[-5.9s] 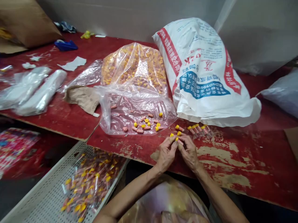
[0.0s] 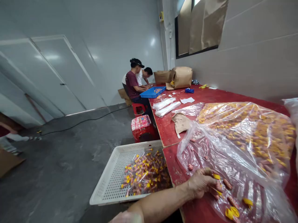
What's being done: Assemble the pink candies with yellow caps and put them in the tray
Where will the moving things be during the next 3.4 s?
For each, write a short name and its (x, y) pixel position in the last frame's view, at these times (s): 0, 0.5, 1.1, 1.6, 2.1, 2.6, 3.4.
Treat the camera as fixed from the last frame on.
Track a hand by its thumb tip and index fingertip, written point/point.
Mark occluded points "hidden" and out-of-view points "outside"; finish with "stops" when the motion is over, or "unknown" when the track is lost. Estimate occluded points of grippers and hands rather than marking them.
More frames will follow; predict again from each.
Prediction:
pink candy with yellow cap: (217, 178) (216, 183) (237, 206) outside outside (229, 222) hidden
left hand: (219, 185)/(218, 176) (220, 188)/(218, 181) (238, 208)/(229, 200) outside outside outside outside

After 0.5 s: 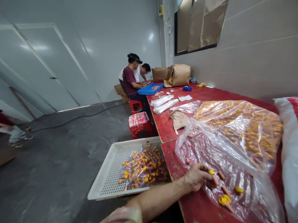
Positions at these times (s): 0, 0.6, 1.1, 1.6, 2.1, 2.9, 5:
pink candy with yellow cap: (213, 176) (232, 195) outside outside (223, 211) hidden hidden
bunch of yellow-capped candy tubes: outside outside outside outside outside outside (224, 221)
left hand: (217, 180)/(214, 174) (233, 197)/(225, 190) outside outside (228, 222)/(235, 215) outside outside/(215, 201)

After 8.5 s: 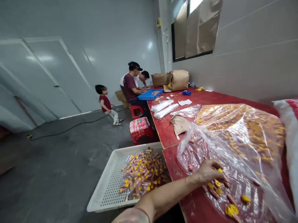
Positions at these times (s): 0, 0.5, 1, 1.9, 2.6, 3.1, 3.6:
pink candy with yellow cap: (223, 174) (222, 200) (267, 221) outside outside stops
left hand: (228, 180)/(225, 172) (226, 202)/(222, 192) (240, 214)/(232, 200) outside (255, 220)/(246, 216) (216, 169)/(219, 168) (250, 221)/(243, 207)

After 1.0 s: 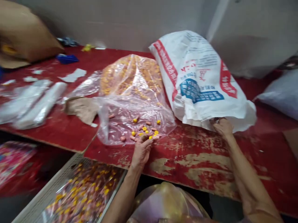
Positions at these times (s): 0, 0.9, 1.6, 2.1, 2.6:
pink candy with yellow cap: (153, 138) (167, 156) (166, 137) stops
left hand: (154, 139)/(150, 135) (175, 150)/(176, 148) (162, 133)/(160, 135) (138, 124)/(139, 122) (159, 138)/(155, 134)

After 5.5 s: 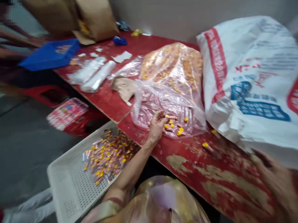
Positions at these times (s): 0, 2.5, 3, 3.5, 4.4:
pink candy with yellow cap: (170, 117) (199, 152) stops
pink candy with yellow cap: hidden (181, 141) (186, 140) (187, 140) (197, 150)
left hand: (168, 117)/(166, 112) (182, 142)/(179, 137) (187, 142)/(183, 137) (188, 142)/(183, 135) (198, 154)/(192, 147)

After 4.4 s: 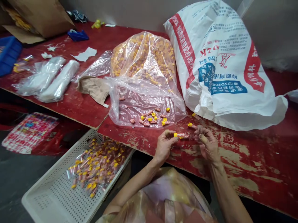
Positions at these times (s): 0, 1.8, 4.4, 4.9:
pink candy with yellow cap: (179, 135) hidden (187, 129) (187, 129)
left hand: (180, 138)/(175, 134) (134, 97)/(136, 97) (139, 102)/(140, 98) (157, 122)/(158, 117)

